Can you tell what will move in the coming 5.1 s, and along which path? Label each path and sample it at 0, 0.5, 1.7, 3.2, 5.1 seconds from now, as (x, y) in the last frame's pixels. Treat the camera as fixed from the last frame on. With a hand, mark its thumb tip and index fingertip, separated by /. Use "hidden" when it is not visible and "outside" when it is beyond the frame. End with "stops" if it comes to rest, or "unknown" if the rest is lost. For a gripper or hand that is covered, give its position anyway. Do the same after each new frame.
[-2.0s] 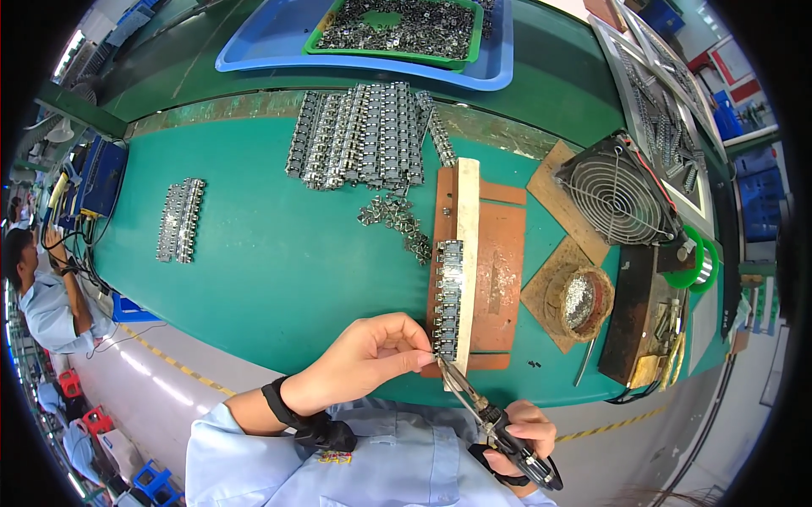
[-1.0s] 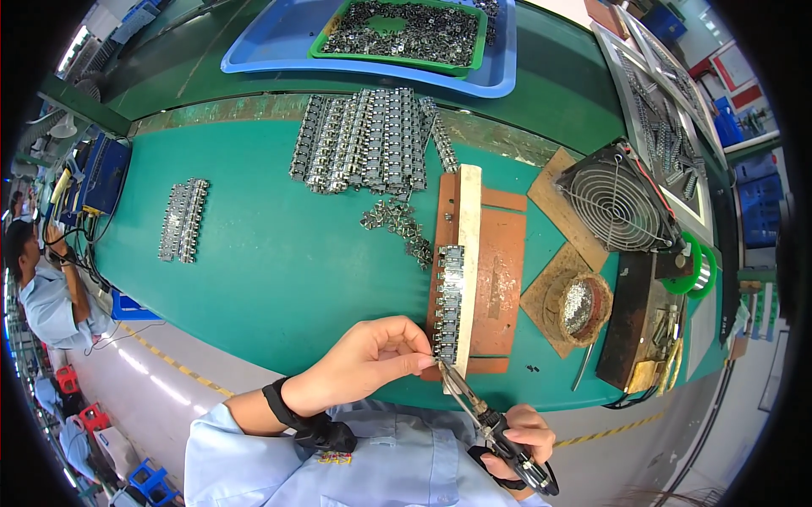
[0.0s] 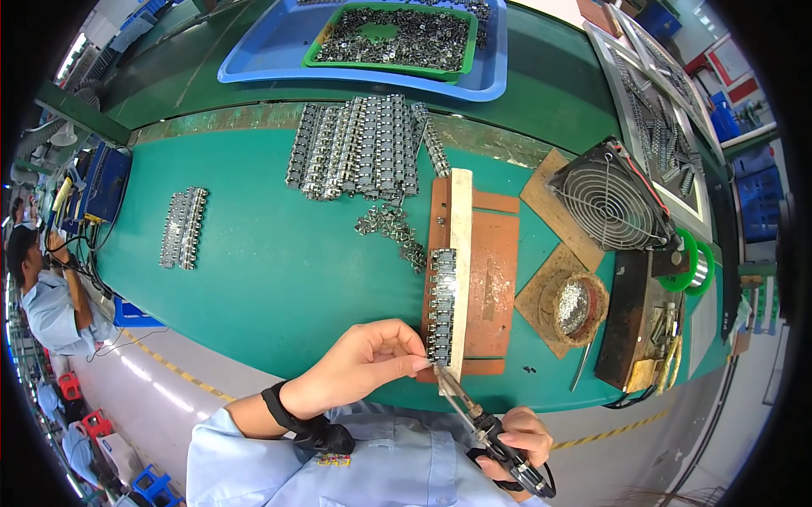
soldering iron with black handle: (490, 431) (568, 395) (532, 381) stops
circuit board strip with connectors: (443, 307) (442, 307) (453, 305) (473, 298) (454, 304)
right hand: (471, 462)/(504, 435) (535, 402)/(568, 393) (505, 398)/(538, 384) stops

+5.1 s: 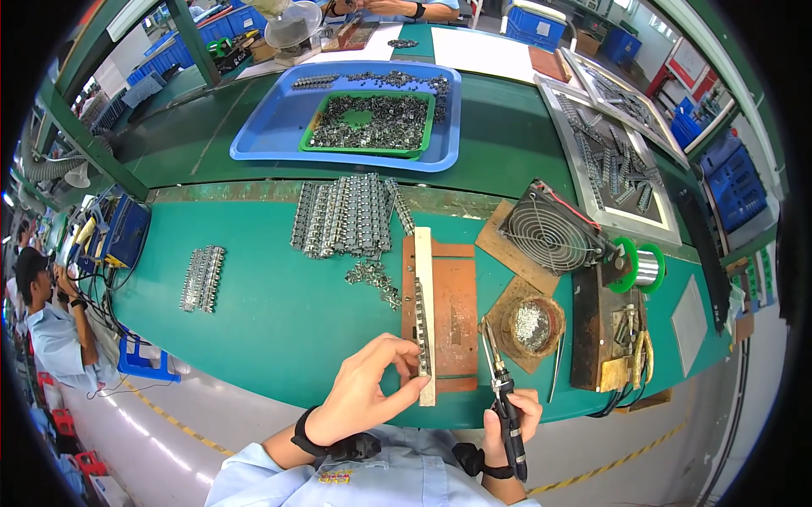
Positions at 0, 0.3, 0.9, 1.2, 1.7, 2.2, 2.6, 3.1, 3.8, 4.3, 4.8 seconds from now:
soldering iron with black handle: (504, 395) (504, 395) (502, 395) (503, 394) (501, 395) (505, 395) (506, 395) (506, 394) (506, 396) (509, 395) (460, 376)
circuit board strip with connectors: (421, 327) (424, 324) (422, 323) (420, 320) (417, 325) (429, 331) (413, 331) (411, 341) stops
left hand: (423, 379)/(417, 352) (423, 379)/(418, 351) (418, 376)/(412, 345) (416, 369)/(411, 339) (412, 378)/(410, 353) (441, 354)/(422, 339) (406, 356)/(391, 341) (407, 355)/(401, 350) (423, 356)/(408, 349) (407, 364)/(401, 366) (404, 375)/(402, 377)
right hand: (483, 412)/(512, 397) (483, 412)/(512, 397) (482, 412)/(511, 397) (482, 411)/(510, 397) (481, 412)/(510, 398) (481, 413)/(511, 399) (484, 416)/(514, 401) (483, 417)/(513, 402) (483, 420)/(515, 403) (487, 414)/(518, 398) (423, 407)/(439, 390)

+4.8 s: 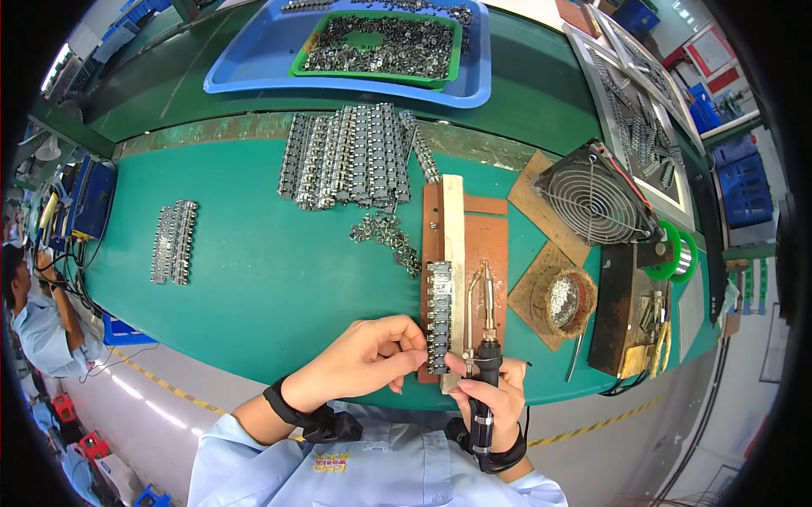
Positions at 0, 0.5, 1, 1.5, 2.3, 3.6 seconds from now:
soldering iron with black handle: (487, 359) (504, 413) (488, 417) (486, 417) (483, 422) (493, 429)
right hand: (444, 392)/(465, 376) (488, 450)/(526, 409) (477, 444)/(499, 413) (474, 445)/(497, 413) (471, 448)/(494, 417) (474, 456)/(511, 429)

